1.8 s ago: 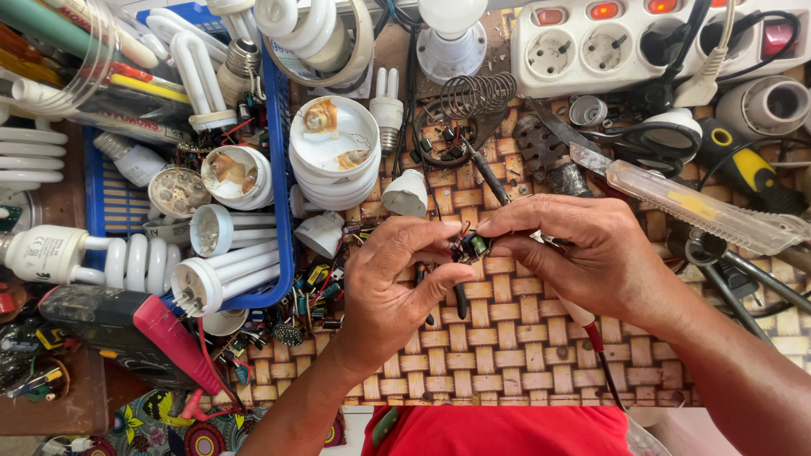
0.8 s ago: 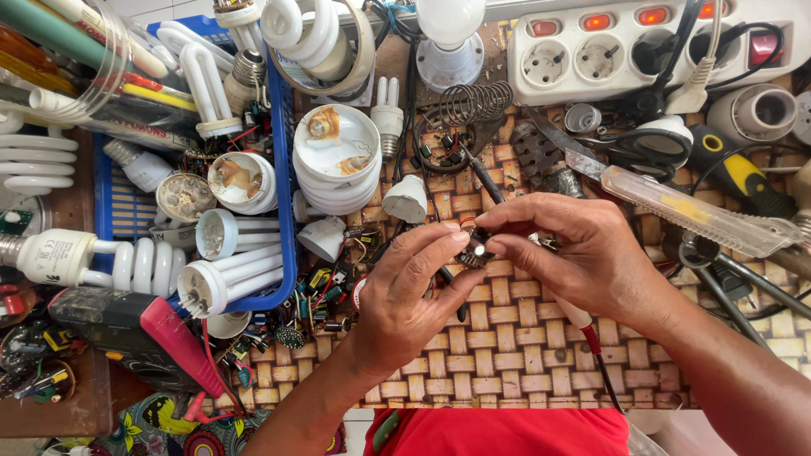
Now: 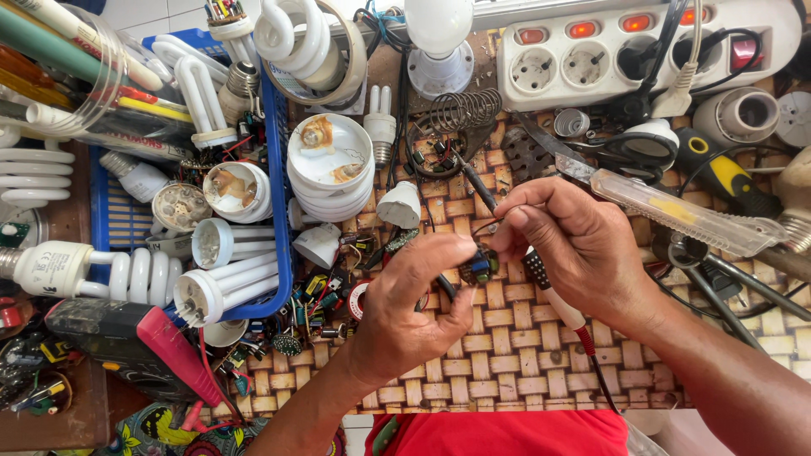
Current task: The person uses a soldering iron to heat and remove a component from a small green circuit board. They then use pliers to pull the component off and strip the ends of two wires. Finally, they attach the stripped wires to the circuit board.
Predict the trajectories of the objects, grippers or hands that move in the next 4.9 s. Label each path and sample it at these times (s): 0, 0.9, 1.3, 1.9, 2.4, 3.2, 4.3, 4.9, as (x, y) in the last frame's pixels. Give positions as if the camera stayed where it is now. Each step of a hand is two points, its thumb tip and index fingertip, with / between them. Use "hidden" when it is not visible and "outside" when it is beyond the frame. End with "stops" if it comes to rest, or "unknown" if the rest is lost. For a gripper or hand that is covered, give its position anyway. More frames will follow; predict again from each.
small round circuit board with red and black wires: (478, 265) (463, 257) (466, 261) (448, 254) (461, 269) (460, 268) (453, 253) (451, 255)
left hand: (466, 287)/(466, 251) (455, 276)/(443, 248) (464, 282)/(445, 251) (466, 268)/(438, 246) (477, 289)/(446, 262) (469, 289)/(449, 255) (461, 283)/(441, 241) (457, 284)/(435, 254)
right hand: (516, 208)/(501, 215) (495, 259)/(474, 243) (500, 264)/(466, 237) (475, 283)/(460, 238) (484, 263)/(478, 246) (486, 255)/(469, 245) (490, 263)/(485, 247) (480, 274)/(475, 257)

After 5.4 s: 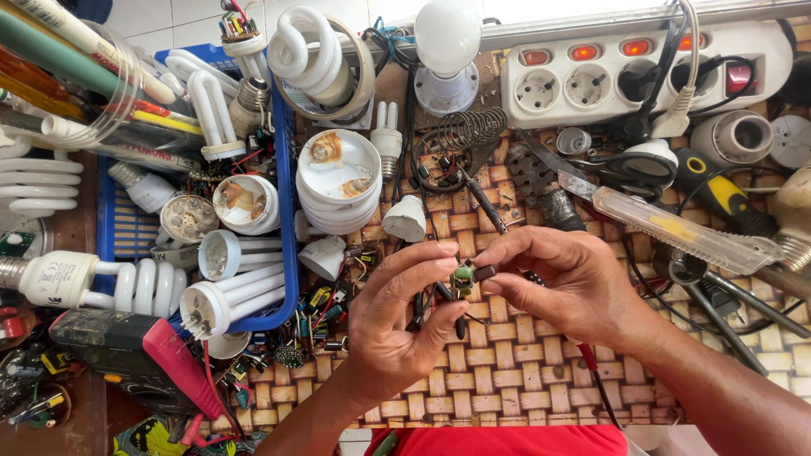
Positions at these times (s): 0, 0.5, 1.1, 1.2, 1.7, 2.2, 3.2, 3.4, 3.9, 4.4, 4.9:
small round circuit board with red and black wires: (463, 279) (467, 292) (474, 303) (475, 305) (479, 304) (456, 276) (427, 269) (428, 270) (452, 283) (450, 282) (386, 287)
soldering iron with black and white handle: (522, 261) (522, 261) (522, 261) (522, 261) (522, 261) (522, 261) (522, 260) (528, 247) (532, 238) stops
left hand: (458, 305)/(449, 269) (461, 317)/(455, 295) (465, 333)/(472, 329) (472, 325)/(473, 332) (472, 322)/(479, 334) (455, 303)/(444, 268) (400, 271)/(436, 246) (401, 267)/(439, 246) (431, 278)/(462, 260) (433, 278)/(456, 259) (365, 284)/(392, 263)
right hand: (489, 287)/(481, 268) (496, 290)/(482, 272) (499, 295)/(485, 279) (500, 294)/(486, 278) (499, 292)/(486, 279) (493, 285)/(489, 267) (513, 281)/(546, 261) (523, 254)/(551, 263) (480, 285)/(481, 269) (472, 275)/(476, 277) (439, 261)/(445, 274)

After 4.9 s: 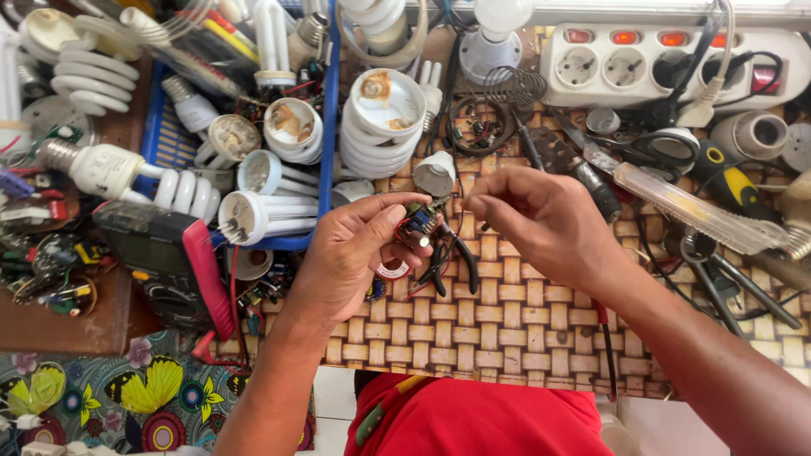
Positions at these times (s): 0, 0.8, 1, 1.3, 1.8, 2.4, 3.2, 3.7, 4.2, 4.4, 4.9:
small round circuit board with red and black wires: (418, 222) (399, 243) (400, 244) (401, 243) (389, 241) (391, 237) (381, 234) (386, 234) (378, 236) (387, 238) (387, 238)
black-handled pliers: (449, 247) (449, 247) (449, 247) (449, 247) (449, 247) (447, 244) (461, 259) (464, 265) stops
small round green circuit board: (437, 203) (437, 203) (437, 203) (437, 203) (437, 203) (437, 203) (430, 245) (428, 231) hidden hidden hidden
left hand: (401, 213)/(426, 202) (379, 236)/(401, 219) (380, 233)/(403, 220) (373, 227)/(407, 219) (357, 227)/(393, 219) (350, 220)/(394, 216) (343, 220)/(382, 213) (349, 221)/(387, 209) (337, 225)/(376, 210) (350, 231)/(385, 215) (352, 232)/(385, 215)
right hand: (473, 202)/(475, 218) (446, 258)/(439, 239) (458, 244)/(445, 231) (466, 225)/(470, 207) (470, 249)/(446, 240) (450, 248)/(459, 224) (473, 261)/(465, 237) (433, 248)/(428, 226) (497, 233)/(498, 205) (438, 230)/(425, 227) (419, 233)/(419, 228)

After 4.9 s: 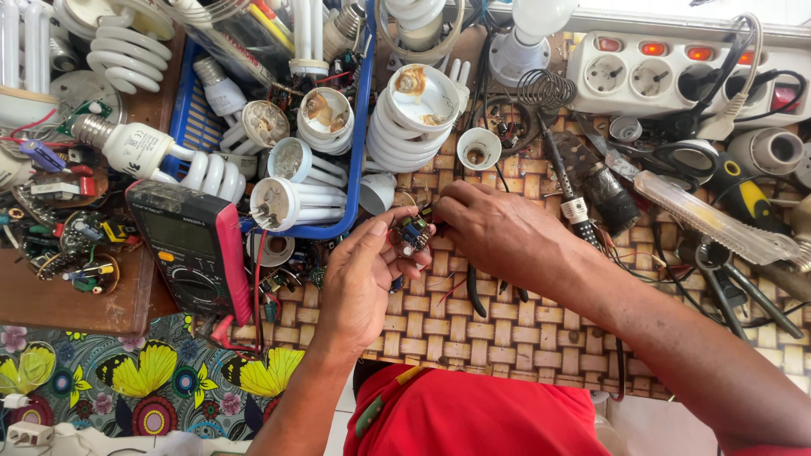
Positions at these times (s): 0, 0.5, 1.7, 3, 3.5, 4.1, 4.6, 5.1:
small round circuit board with red and black wires: (413, 233) (411, 230) (390, 261) (370, 289) (386, 304) (410, 254) (438, 220) (443, 218)
white plastic bulb base cup: (478, 149) (478, 149) (381, 176) (398, 212) (377, 249) hidden hidden hidden
left hand: (380, 226)/(411, 210) (383, 230)/(408, 207) (383, 267)/(390, 238) (363, 298)/(373, 266) (379, 314)/(390, 282) (396, 257)/(407, 228) (428, 219)/(438, 198) (427, 213)/(444, 197)
right hand: (444, 230)/(443, 225) (488, 185)/(488, 159) (407, 195)/(403, 176) (407, 236)/(402, 200) (432, 208)/(406, 206) (452, 230)/(456, 225) (481, 202)/(479, 193) (508, 199)/(479, 192)

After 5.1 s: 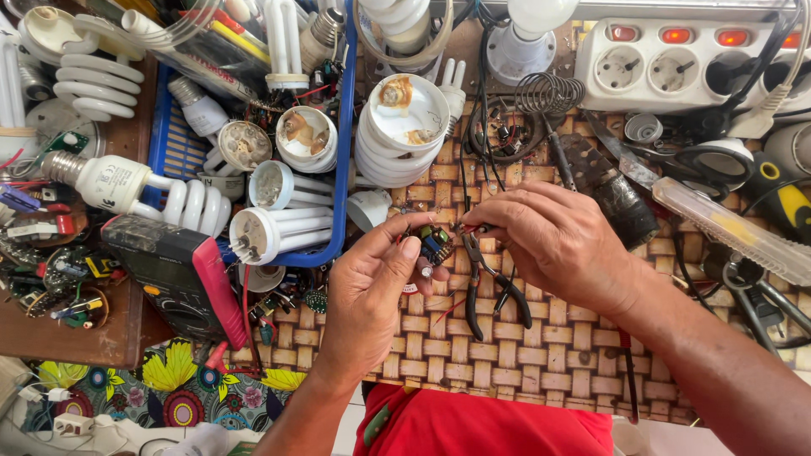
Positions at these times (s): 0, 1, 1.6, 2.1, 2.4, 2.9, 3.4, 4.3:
small round circuit board with red and black wires: (432, 244) (439, 257) (437, 249) (446, 238) stops
black alligator clip lead: (479, 228) hidden (478, 216) (484, 222) (481, 222) (483, 220) (488, 215) (485, 221)
left hand: (414, 241)/(434, 220) (428, 254)/(447, 228) (418, 244)/(440, 216) (420, 233)/(444, 212) stops
right hand: (502, 223)/(470, 215) (490, 211)/(469, 177) (480, 222)/(477, 209) (482, 226)/(474, 211) (483, 231)/(475, 213) (489, 225)/(482, 207) (492, 220)/(485, 202) (495, 222)/(481, 211)

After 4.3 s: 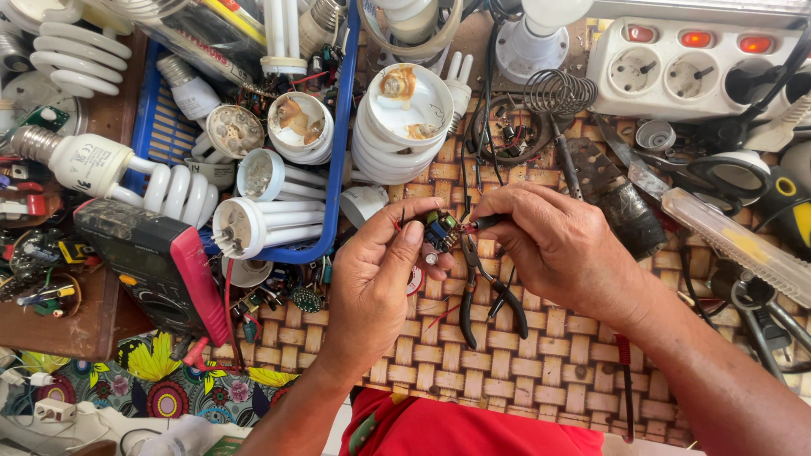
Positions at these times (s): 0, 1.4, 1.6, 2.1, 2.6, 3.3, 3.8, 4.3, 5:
small round circuit board with red and black wires: (440, 232) (458, 246) (458, 244) (455, 246) (444, 235) (453, 261) (452, 269) (449, 269) (444, 274)
black alligator clip lead: (485, 222) (484, 224) (484, 224) (478, 225) (463, 212) (475, 229) (464, 231) stops
black alligator clip lead: (498, 304) (498, 304) (498, 304) (498, 304) (495, 305) (507, 230) (488, 250) (528, 220) (486, 257)
left hand: (418, 226)/(439, 206) (445, 243)/(470, 225) (441, 238)/(470, 221) (441, 238)/(465, 223) (424, 238)/(435, 217) (441, 257)/(458, 236) (447, 257)/(466, 241) (441, 253)/(457, 247) (445, 256)/(457, 253)
right hand: (496, 224)/(481, 211) (511, 215)/(485, 207) (511, 215)/(484, 205) (499, 223)/(478, 211) (503, 307)/(492, 305) (504, 249)/(507, 219) (492, 251)/(495, 249) (514, 236)/(511, 209) (500, 257)/(486, 246)

